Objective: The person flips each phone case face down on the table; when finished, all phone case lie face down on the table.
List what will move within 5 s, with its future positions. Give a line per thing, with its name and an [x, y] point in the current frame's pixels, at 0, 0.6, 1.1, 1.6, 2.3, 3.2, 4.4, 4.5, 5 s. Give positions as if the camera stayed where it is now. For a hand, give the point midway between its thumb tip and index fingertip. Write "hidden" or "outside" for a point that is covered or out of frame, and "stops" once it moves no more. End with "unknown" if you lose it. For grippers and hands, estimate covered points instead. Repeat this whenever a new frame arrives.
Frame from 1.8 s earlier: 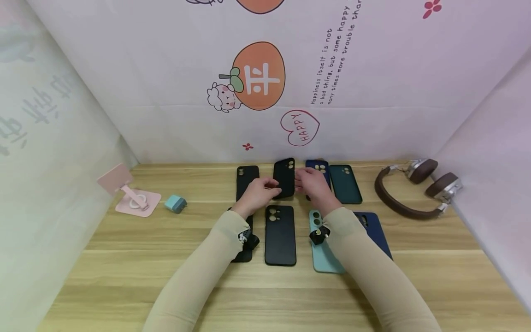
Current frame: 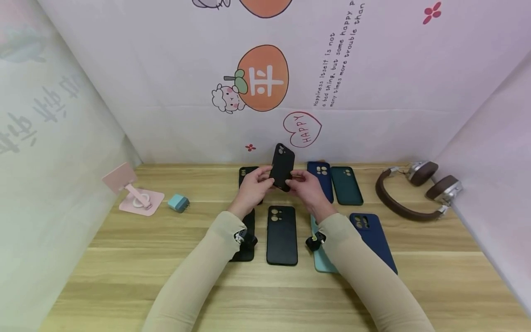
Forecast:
black phone case: [282, 167] [281, 176] [277, 184] stops
navy blue phone case: [320, 182] [320, 182] [320, 182] [320, 182] [320, 182] [313, 184] [307, 177] [309, 175] [307, 170]
left hand: [279, 173] [276, 178] [275, 182] [288, 183] [314, 187] [316, 192] [315, 182] [315, 180] [309, 175]
right hand: [294, 176] [296, 180] [294, 184] [304, 184] [334, 177] [327, 178] [316, 179] stops

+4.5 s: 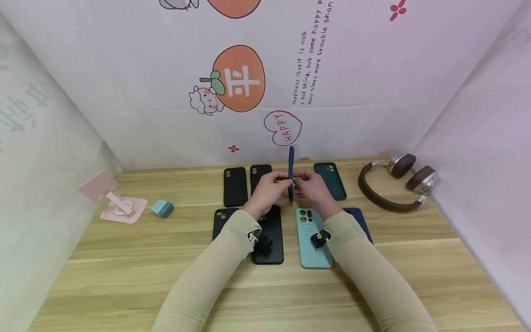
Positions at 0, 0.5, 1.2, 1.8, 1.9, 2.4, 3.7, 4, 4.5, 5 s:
dark green phone case: [330, 181] [330, 181] [330, 181] [330, 181] [330, 181] [330, 181] [326, 181] [324, 178] [313, 174] [317, 168]
left hand: [297, 178] [291, 173] [287, 179] [288, 179] [290, 180] [312, 184] [329, 186] [327, 187] [327, 180] [324, 175]
right hand: [299, 176] [300, 173] [306, 177] [307, 178] [309, 177] [335, 174] [348, 176] [345, 181] [327, 178] [326, 174]

